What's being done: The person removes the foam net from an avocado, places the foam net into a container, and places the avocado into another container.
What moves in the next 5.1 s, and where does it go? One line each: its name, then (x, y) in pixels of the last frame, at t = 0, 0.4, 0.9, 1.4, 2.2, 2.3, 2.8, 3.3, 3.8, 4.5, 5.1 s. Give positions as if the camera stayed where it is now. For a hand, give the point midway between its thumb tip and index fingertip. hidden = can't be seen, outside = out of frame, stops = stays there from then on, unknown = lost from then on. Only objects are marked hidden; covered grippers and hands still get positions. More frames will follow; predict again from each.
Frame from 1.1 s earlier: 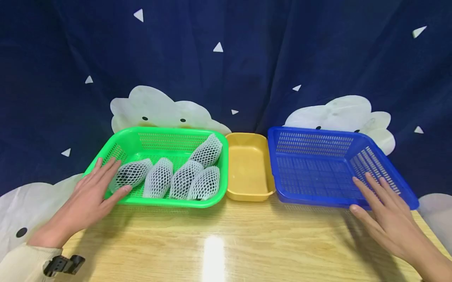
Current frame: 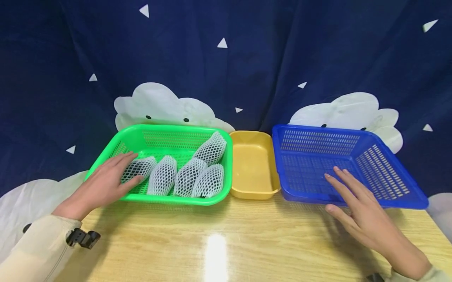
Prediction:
dark avocado: (135, 171) (135, 171) (135, 171) (135, 171) (138, 170) (138, 170) (138, 167) (137, 160) (142, 156) (162, 161) (183, 171)
white foam net: (138, 170) (138, 170) (138, 170) (138, 170) (143, 169) (143, 169) (142, 165) (142, 159) (147, 154) (167, 158) (188, 168)
left hand: (143, 165) (144, 161) (145, 160) (149, 165) (147, 166) (147, 169) (145, 167) (143, 160) (148, 155) (166, 158) (186, 168)
right hand: (328, 190) (323, 195) (319, 196) (311, 190) (298, 183) (297, 184) (296, 185) (293, 186) (294, 187) (292, 191) (289, 194)

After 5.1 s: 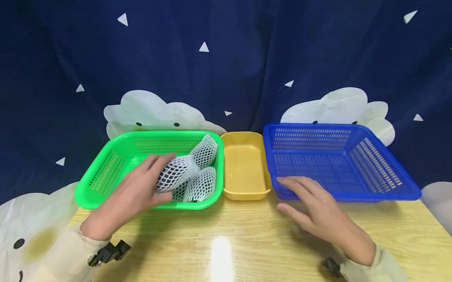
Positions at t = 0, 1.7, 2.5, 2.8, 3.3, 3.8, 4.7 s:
dark avocado: (170, 175) (241, 232) (243, 231) (243, 233) (246, 232) (249, 231) (252, 234)
white foam net: (176, 172) (247, 231) (248, 230) (247, 232) (246, 233) (246, 235) (247, 240)
left hand: (175, 172) (248, 230) (250, 230) (249, 233) (246, 231) (248, 232) (254, 233)
right hand: (279, 193) (272, 222) (261, 223) (259, 225) (250, 231) (247, 234) (247, 237)

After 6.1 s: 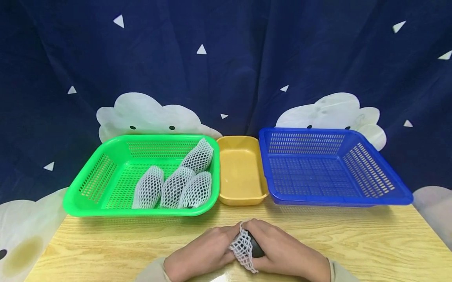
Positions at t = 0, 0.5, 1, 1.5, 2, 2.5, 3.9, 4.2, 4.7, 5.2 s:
dark avocado: (253, 244) (255, 244) (256, 243) (256, 244) (258, 242) (266, 237) (311, 184) (315, 179) (319, 173) (320, 172)
white foam net: (243, 248) (244, 248) (244, 248) (244, 247) (244, 247) (245, 239) hidden (249, 240) stops
right hand: (242, 245) (247, 243) (248, 243) (248, 243) (250, 242) (256, 237) (298, 185) (304, 179) (308, 172) (310, 171)

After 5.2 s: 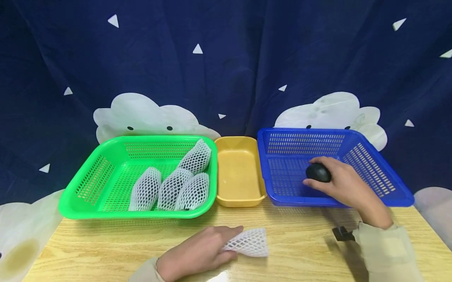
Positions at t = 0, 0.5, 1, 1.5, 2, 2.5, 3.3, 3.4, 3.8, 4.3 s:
dark avocado: (319, 173) (316, 174) (314, 178) (314, 182) (314, 183) (315, 183) (314, 184) (315, 188) stops
white foam net: (248, 242) (247, 242) (248, 245) (248, 245) (248, 245) (248, 245) (249, 244) (249, 243) (244, 229) (242, 210)
left hand: (243, 239) (242, 239) (243, 242) (243, 242) (243, 243) (244, 243) (243, 242) (242, 240) (237, 223) (233, 207)
right hand: (308, 172) (306, 174) (305, 180) (305, 185) (305, 186) (306, 186) (305, 182) (305, 180) (307, 175) (308, 173)

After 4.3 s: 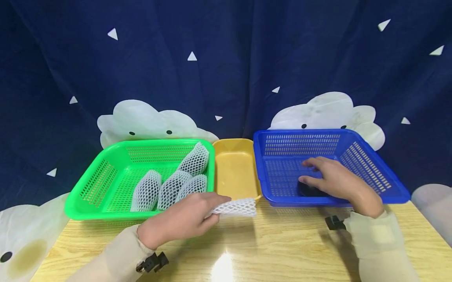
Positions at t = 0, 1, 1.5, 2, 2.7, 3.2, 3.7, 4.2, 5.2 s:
white foam net: (235, 208) (241, 158) (240, 148) (239, 146) (237, 148) (234, 163) stops
left hand: (228, 206) (232, 159) (231, 147) (231, 146) (231, 145) (231, 143) (231, 144) (213, 141) (168, 167)
right hand: (302, 172) (299, 173) (298, 173) (297, 173) (298, 174) (298, 174) (298, 174) (293, 176) (286, 180)

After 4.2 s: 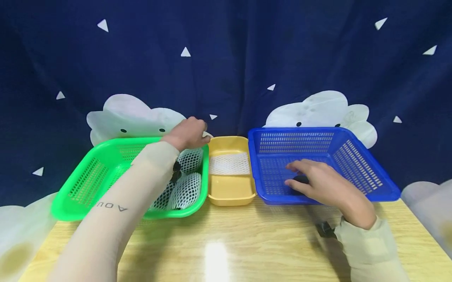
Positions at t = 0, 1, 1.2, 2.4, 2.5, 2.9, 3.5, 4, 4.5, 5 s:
dark avocado: (138, 188) (138, 188) (138, 188) (139, 190) (139, 190) (139, 187) (148, 174) (167, 182) (177, 196) (195, 222)
white foam net: (138, 186) (138, 186) (138, 186) (141, 187) (142, 188) (142, 185) (150, 171) (170, 180) (180, 194) (198, 219)
left hand: (207, 140) (161, 167) (155, 170) (153, 182) (153, 183) (151, 182) (157, 166) (177, 179) (193, 194) (211, 219)
right hand: (287, 176) (280, 181) (279, 182) (270, 190) (270, 190) (264, 195) (264, 190) (259, 198) (255, 212) (251, 223)

